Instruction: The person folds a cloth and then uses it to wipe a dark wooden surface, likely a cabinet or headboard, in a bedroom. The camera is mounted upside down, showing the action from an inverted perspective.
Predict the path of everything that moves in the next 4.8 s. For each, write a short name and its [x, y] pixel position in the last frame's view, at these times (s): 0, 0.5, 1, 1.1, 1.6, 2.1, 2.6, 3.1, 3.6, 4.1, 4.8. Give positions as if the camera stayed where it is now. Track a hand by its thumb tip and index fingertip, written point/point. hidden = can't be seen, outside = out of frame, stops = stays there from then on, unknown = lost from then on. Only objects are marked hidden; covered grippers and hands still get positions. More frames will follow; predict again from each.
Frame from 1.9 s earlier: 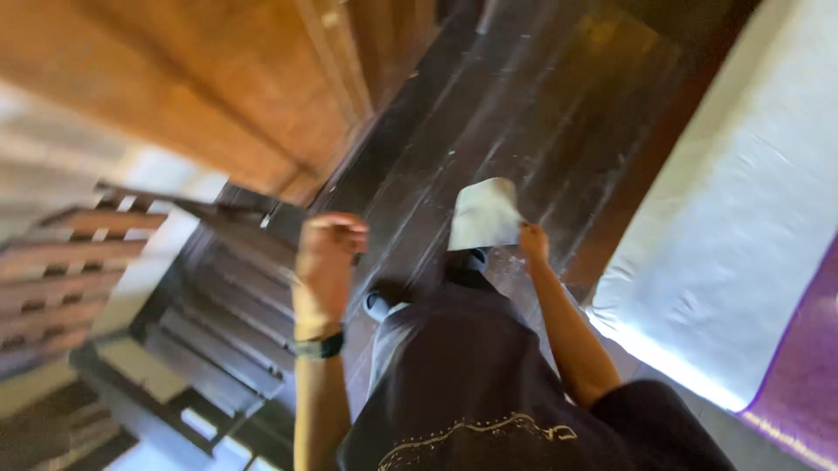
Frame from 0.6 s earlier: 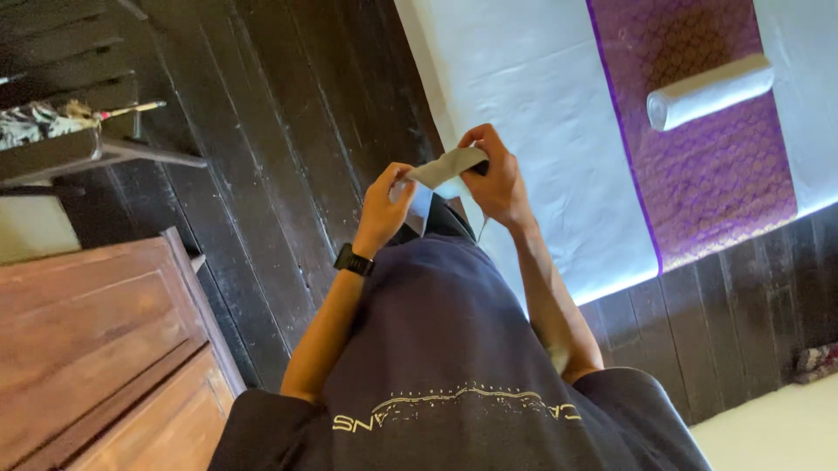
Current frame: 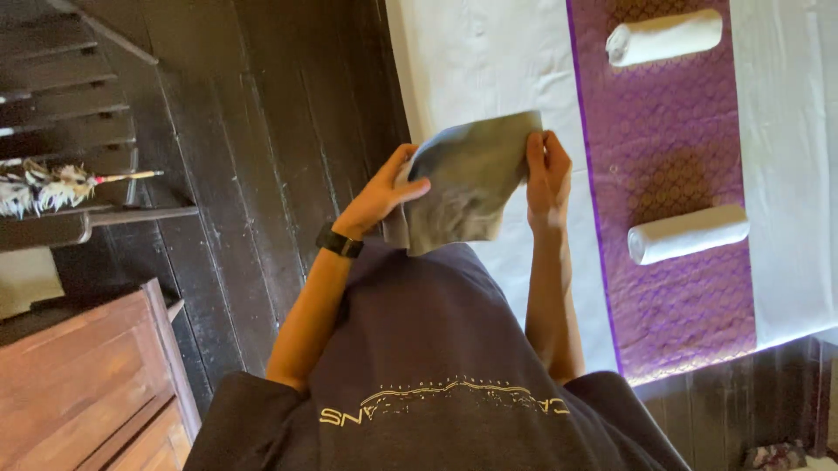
grey cleaning cloth: [467, 179] [483, 54] [471, 73] [457, 67] outside outside outside outside outside outside outside
left hand: [430, 177]/[432, 156] [380, 39]/[430, 33] outside/[444, 1] [388, 11]/[414, 11] outside outside outside outside outside outside outside
right hand: [541, 135]/[531, 152] [567, 84]/[593, 41] [539, 56]/[530, 71] [537, 42]/[525, 54] outside outside outside outside outside outside outside

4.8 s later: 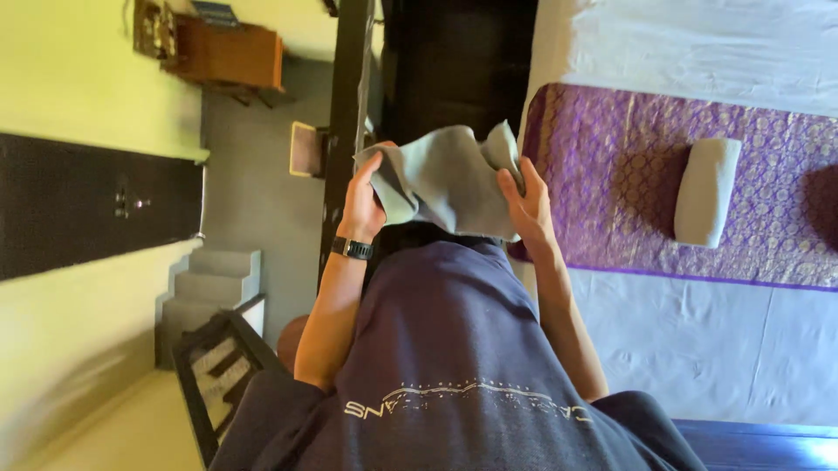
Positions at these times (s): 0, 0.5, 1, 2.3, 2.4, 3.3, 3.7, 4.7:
grey cleaning cloth: [443, 181] [469, 14] outside outside outside outside outside outside
left hand: [380, 152]/[393, 149] [400, 12]/[408, 14] outside outside outside outside outside outside
right hand: [502, 172]/[506, 178] outside outside outside outside outside outside outside

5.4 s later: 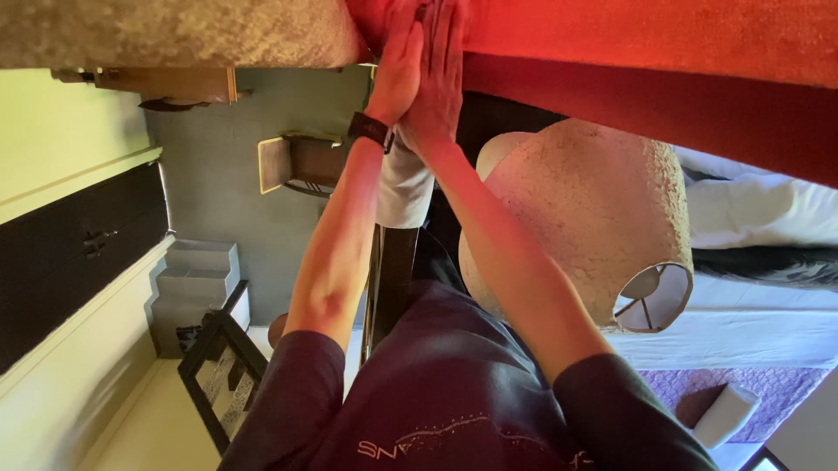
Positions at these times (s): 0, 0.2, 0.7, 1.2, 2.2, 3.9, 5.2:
grey cleaning cloth: [409, 147] [408, 144] [411, 151] [408, 138] [406, 153] [428, 118] [410, 143]
left hand: [415, 25]/outside [401, 13]/[422, 20] [401, 53]/[390, 29] [414, 40]/[402, 21] [415, 67]/[415, 70] [435, 22]/[435, 33] [418, 57]/[423, 59]
right hand: [399, 60]/[427, 14] [405, 49]/outside [406, 64]/[430, 31] [432, 68]/[459, 30] [431, 80]/[456, 48] [456, 28]/[454, 47] [443, 50]/[434, 39]

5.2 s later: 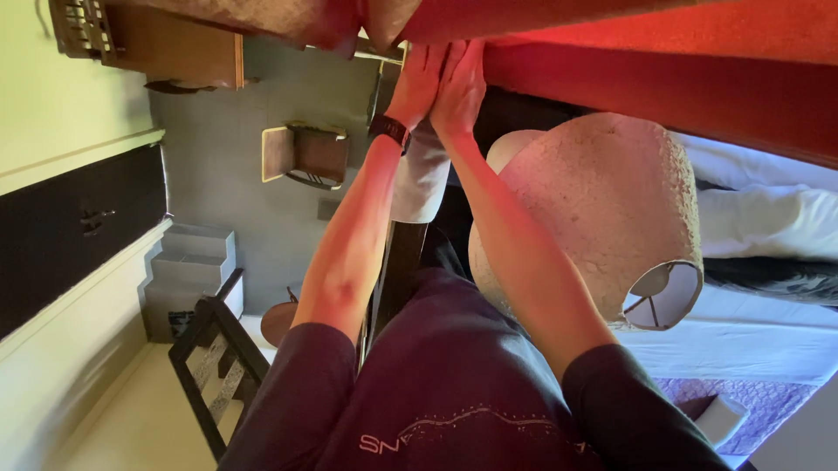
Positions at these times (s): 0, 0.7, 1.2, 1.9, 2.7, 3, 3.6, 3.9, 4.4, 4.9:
grey cleaning cloth: [426, 135] [427, 125] [431, 135] [438, 119] [419, 149] [426, 126] [423, 143] [419, 156] [416, 170] [433, 115]
left hand: [439, 49]/[444, 51] [456, 39]/[448, 40] [441, 28]/[440, 35] [451, 20]/[449, 31] [437, 54]/[431, 68] [441, 26]/[437, 34] [440, 55]/[429, 39] [437, 69]/[424, 34] [431, 78]/[417, 41] [460, 1]/[454, 1]
right hand: [468, 41]/[458, 30] [468, 29]/[472, 30] [460, 42]/[489, 6] [469, 12]/[468, 24] [451, 60]/[474, 36] [461, 21]/outside [452, 63]/[475, 37] [448, 76]/[469, 51] [440, 88]/[468, 64] [473, 9]/outside

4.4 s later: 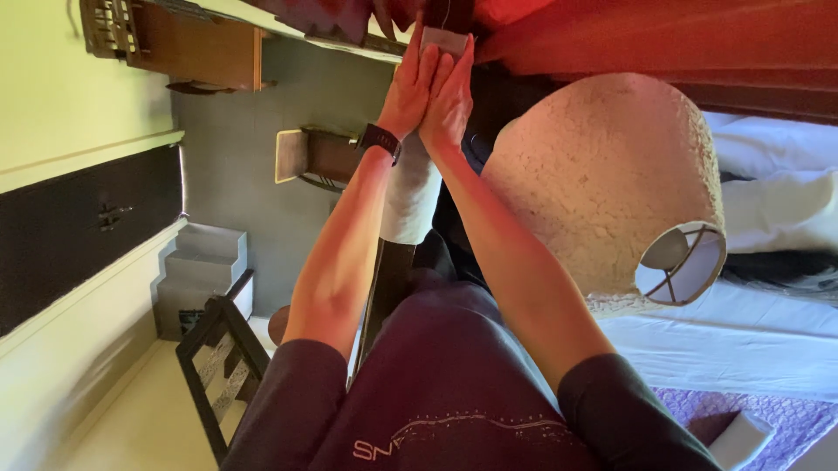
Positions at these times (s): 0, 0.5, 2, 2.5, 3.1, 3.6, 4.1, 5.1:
grey cleaning cloth: [419, 144] [437, 88] [413, 172] [418, 142] [425, 135] [417, 165] [408, 210] [424, 136]
left hand: [434, 45]/[422, 8] outside [423, 87]/[412, 53] [435, 43]/[422, 13] [432, 37]/[431, 36] [426, 95]/[412, 54] [412, 148]/[401, 112] [433, 46]/[428, 21]
right hand: [444, 57]/[474, 33] outside [436, 93]/[463, 72] [442, 56]/[473, 33] [452, 41]/[475, 19] [435, 91]/[468, 65] [425, 150]/[453, 123] [447, 48]/[473, 27]

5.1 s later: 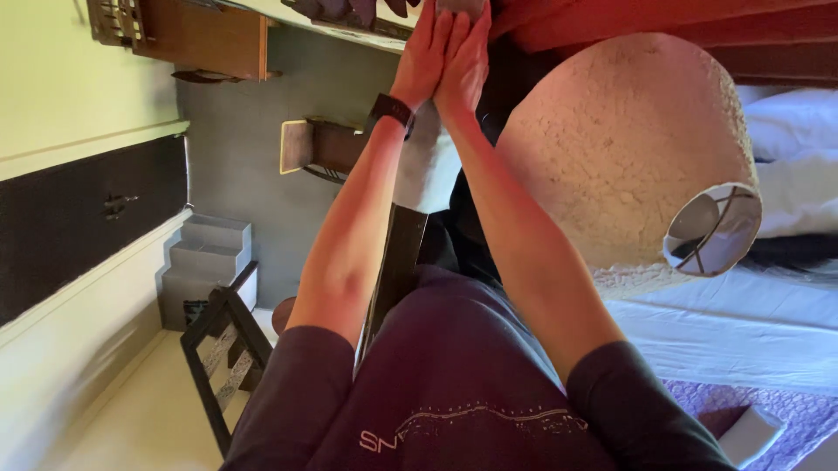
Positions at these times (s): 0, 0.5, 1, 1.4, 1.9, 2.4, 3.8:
grey cleaning cloth: [433, 114] [428, 123] [417, 168] [412, 195] [404, 225] [399, 241] [422, 162]
left hand: [445, 16]/outside [435, 35]/[428, 1] [422, 95]/[413, 61] [415, 131]/[405, 97] [406, 169]/[399, 137] [401, 188]/[395, 155] [430, 86]/[420, 49]
right hand: [460, 19]/outside [450, 41]/[482, 17] [439, 96]/[468, 71] [430, 131]/[458, 105] [420, 167]/[447, 141] [416, 185]/[442, 160] [443, 87]/[471, 62]

